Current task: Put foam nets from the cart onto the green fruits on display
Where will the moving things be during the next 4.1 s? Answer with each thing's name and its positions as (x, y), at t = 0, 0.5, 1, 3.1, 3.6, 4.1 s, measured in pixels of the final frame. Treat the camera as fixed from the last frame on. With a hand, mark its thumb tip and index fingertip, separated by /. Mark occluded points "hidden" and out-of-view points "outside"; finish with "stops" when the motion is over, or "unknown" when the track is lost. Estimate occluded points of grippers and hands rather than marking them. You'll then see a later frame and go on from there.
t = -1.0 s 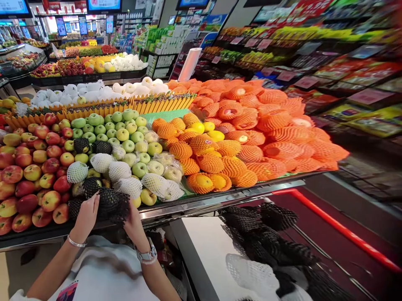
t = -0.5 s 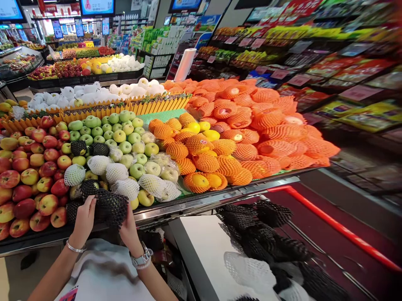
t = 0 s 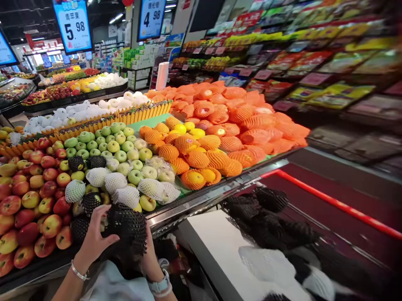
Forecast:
black foam net with fruit inside: (126, 224) (109, 213) (105, 194) (119, 212) stops
left hand: (117, 231)/(111, 207) (101, 212)/(100, 199) (97, 196)/(97, 181) (106, 196)/(112, 191) (106, 192)/(110, 189) (116, 200)/(121, 193)
right hand: (135, 230)/(139, 213) (134, 245)/(127, 237) outside (190, 290)/(190, 292) unknown

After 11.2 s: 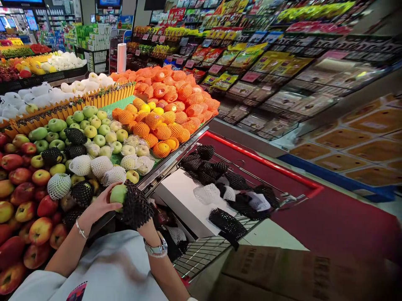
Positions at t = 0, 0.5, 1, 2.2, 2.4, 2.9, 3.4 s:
black foam net: hidden (126, 203) (118, 196) (115, 193) (115, 193) (115, 194) hidden
left hand: (122, 207)/(122, 184) (112, 192)/(114, 189) (107, 187)/(110, 186) (103, 187)/(110, 186) (106, 189)/(111, 187) (100, 189)/(105, 188) unknown

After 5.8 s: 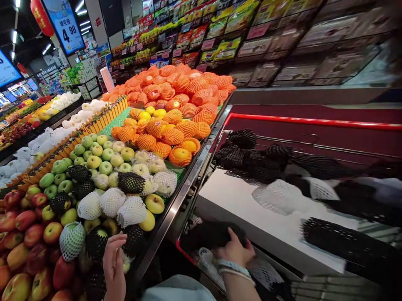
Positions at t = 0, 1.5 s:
left hand: (118, 247)/(125, 243) (129, 260)/(129, 247)

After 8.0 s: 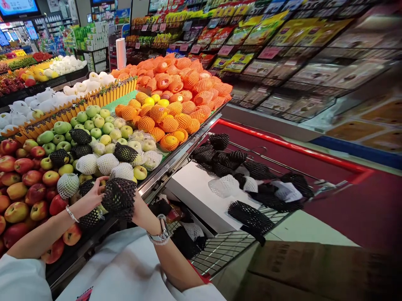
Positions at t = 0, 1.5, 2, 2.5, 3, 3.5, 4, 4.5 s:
black foam net: (119, 197) (125, 206) (131, 202) (124, 202) (107, 213) (91, 214) (106, 215) (114, 205)
green apple: (116, 195) (124, 205) (129, 201) (124, 202) (107, 213) (91, 214) (104, 208) (114, 201)
left hand: (113, 193)/(111, 177) (113, 198)/(116, 201) (123, 203)/(120, 196) (107, 198)/(108, 187) (102, 214)/(87, 201) (79, 213)/(58, 206) (97, 211)/(91, 197) (111, 222)/(95, 188)
right hand: (114, 207)/(108, 192) (141, 197)/(138, 194) (109, 217)/(114, 216) (116, 228)/(122, 200) (114, 238)/(113, 186) (111, 225)/(98, 211) (130, 224)/(114, 193) (120, 216)/(122, 192)

